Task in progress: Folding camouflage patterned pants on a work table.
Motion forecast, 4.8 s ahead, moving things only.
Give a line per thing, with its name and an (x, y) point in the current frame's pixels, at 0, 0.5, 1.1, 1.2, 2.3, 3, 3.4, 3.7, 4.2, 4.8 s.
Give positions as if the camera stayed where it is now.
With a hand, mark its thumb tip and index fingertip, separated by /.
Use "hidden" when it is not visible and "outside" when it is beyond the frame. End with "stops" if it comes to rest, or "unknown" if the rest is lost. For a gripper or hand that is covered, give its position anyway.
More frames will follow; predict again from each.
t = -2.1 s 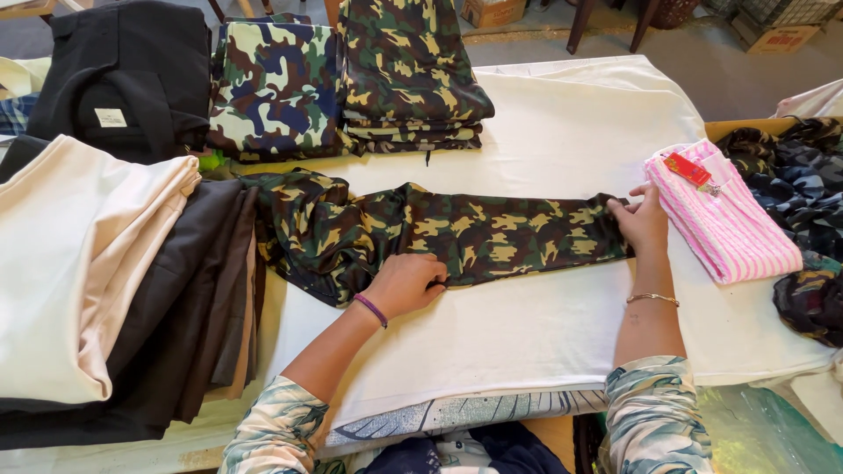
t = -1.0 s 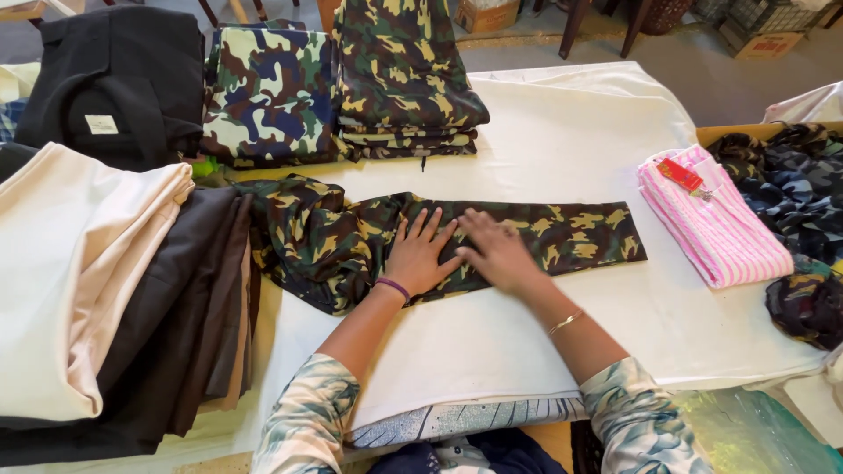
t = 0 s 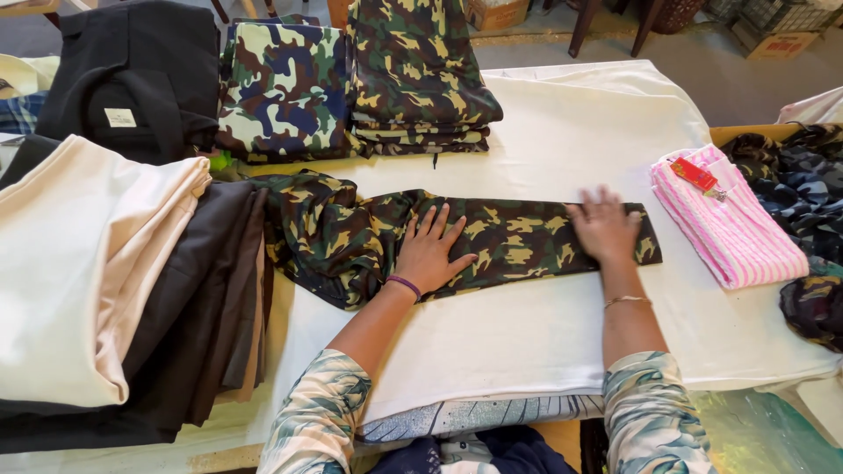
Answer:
green camouflage pants: (437, 238) (438, 239) (441, 238) (441, 238) (453, 233) (517, 214) (536, 220) (549, 219) (527, 179) (499, 208)
left hand: (474, 258)/(463, 216) (473, 257)/(463, 216) (475, 256)/(463, 216) (475, 256)/(464, 216) (478, 277)/(478, 269) (437, 254)/(431, 233) (416, 277)/(416, 257) (384, 245)/(390, 242) (310, 146)/(314, 138) (314, 248)/(314, 249)
right hand: (564, 208)/(578, 190) (485, 239)/(483, 209) (480, 237)/(481, 204) (478, 243)/(477, 211) (518, 269)/(515, 215) (667, 191)/(670, 184) (707, 194)/(706, 184) (718, 199)/(722, 182) (696, 202)/(688, 187) (694, 206)/(690, 193)

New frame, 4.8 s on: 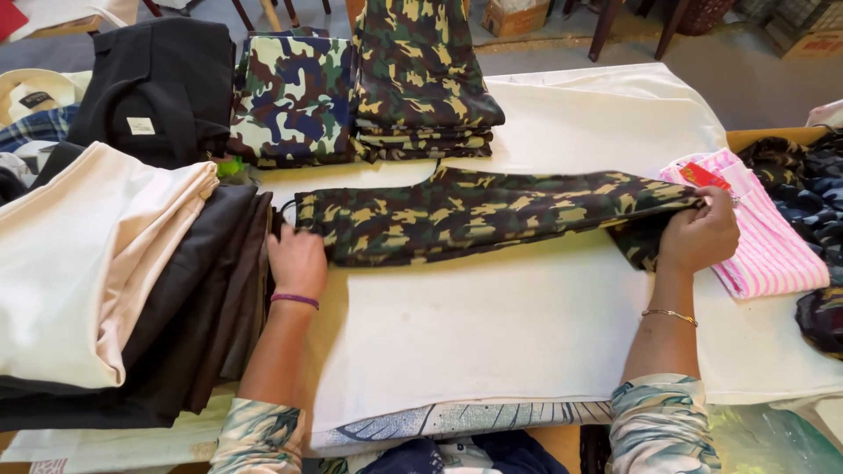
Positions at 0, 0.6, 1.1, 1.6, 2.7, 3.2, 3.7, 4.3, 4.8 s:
green camouflage pants: (494, 211) (449, 229) (435, 233) (441, 229) (488, 225) (443, 232) (438, 230) (439, 231) (438, 250)
left hand: (315, 249)/(315, 250) (387, 205)/(398, 198) (386, 235)/(384, 195) (448, 256)/(438, 220) (410, 209)/(407, 197) (365, 197)/(386, 200) (391, 233)/(386, 192) (398, 235)/(368, 205) (379, 238)/(372, 213)
right hand: (696, 209)/(692, 196) (519, 249)/(508, 242) (511, 236)/(512, 222) (533, 221)/(547, 195) (617, 193)/(615, 182) (488, 166)/(482, 132) (459, 240)/(459, 221) (484, 229)/(495, 202) (483, 280)/(466, 271)

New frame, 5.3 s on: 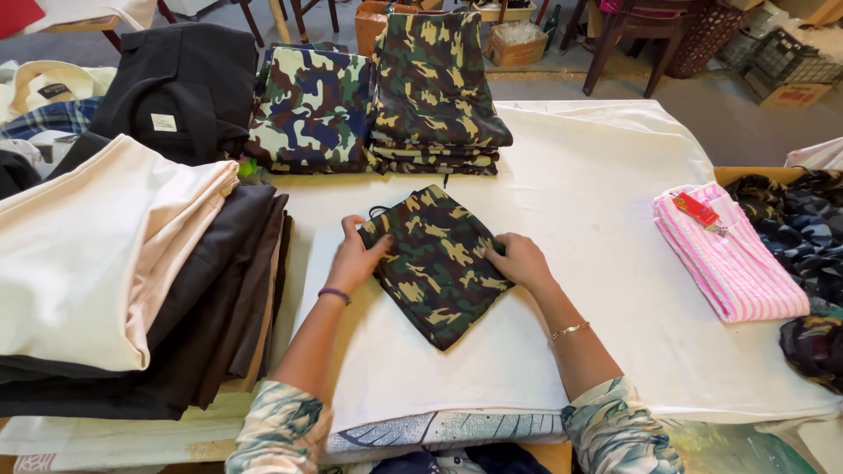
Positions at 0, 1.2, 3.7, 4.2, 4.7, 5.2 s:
green camouflage pants: (435, 263) (336, 61) (316, 87) stops
left hand: (389, 242)/(359, 228) (293, 43)/(285, 9) (448, 295)/(446, 263) (448, 297)/(447, 264) (441, 301)/(440, 268) (436, 306)/(435, 272)
right hand: (482, 249)/(493, 245) (352, 94)/(364, 56) unknown

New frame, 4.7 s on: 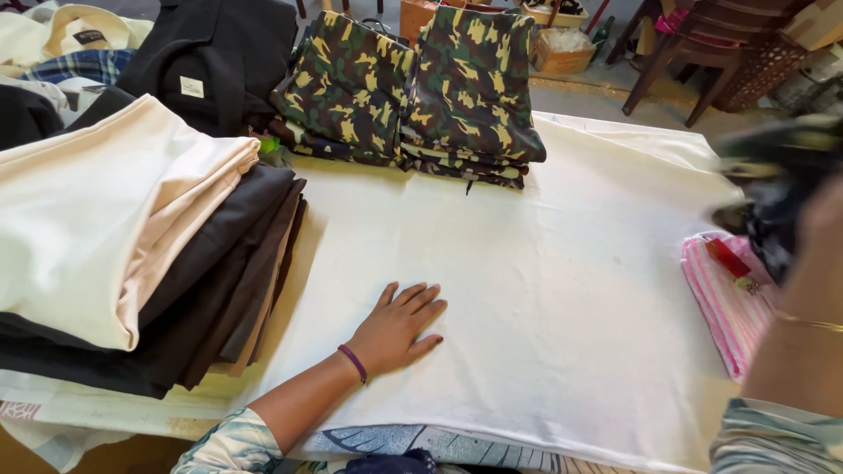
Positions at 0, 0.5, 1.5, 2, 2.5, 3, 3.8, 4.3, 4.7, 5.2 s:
green camouflage pants: hidden (640, 245) (511, 301) (487, 321) (488, 324) (596, 297) (499, 272) (477, 261) (463, 285) (431, 310)
blue-gray camouflage pants: hidden (612, 284) (762, 352) (714, 306) (827, 333) stops
left hand: (437, 342)/(442, 304) (431, 346)/(435, 307) (414, 331)/(420, 298) (411, 312)/(415, 296) (388, 304)/(412, 276) (508, 364)/(534, 316) (427, 266)/(437, 257) (341, 230)/(320, 185) (409, 270)/(425, 266) (343, 337)/(357, 293)

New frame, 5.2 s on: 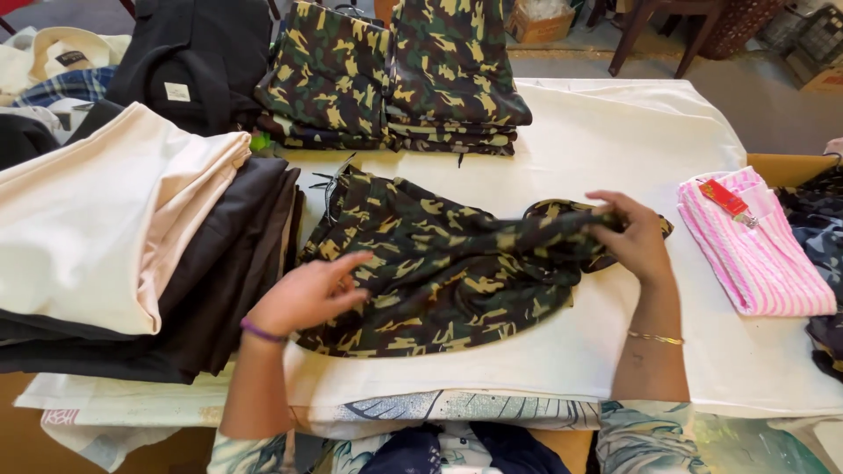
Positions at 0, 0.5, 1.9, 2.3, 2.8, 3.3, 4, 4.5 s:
green camouflage pants: (441, 270) (448, 261) (422, 231) (431, 230) (434, 228) (428, 220) (433, 224) (436, 221)
left hand: (361, 298)/(369, 257) (421, 201)/(417, 180) (424, 203)/(407, 187) (452, 219)/(448, 203) (425, 211)/(422, 204) (373, 189)/(365, 192) (379, 191)/(370, 187) (374, 272)/(373, 276)
right hand: (580, 242)/(577, 202) (572, 235)/(572, 219) (515, 275)/(504, 241) (549, 222)/(552, 225) (563, 226)/(561, 214) (633, 224)/(627, 215) (639, 254)/(646, 238) (641, 254)/(647, 244)

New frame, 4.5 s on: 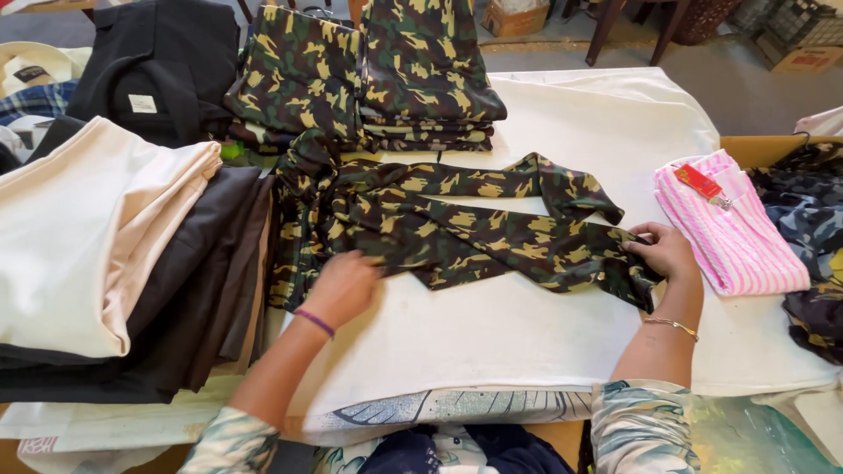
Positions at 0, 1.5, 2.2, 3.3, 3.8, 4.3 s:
green camouflage pants: (421, 226) (423, 203) (421, 225) (416, 230) (410, 228) (407, 226)
left hand: (361, 282)/(361, 286) (409, 202)/(399, 185) (400, 289)/(400, 266) (403, 205)/(407, 193) (466, 236)/(465, 206) (462, 233)/(461, 206)
right hand: (626, 247)/(632, 237) (624, 227)/(631, 227) (600, 229)/(621, 203) (593, 209)/(601, 190) (529, 227)/(540, 201) (475, 241)/(476, 212)

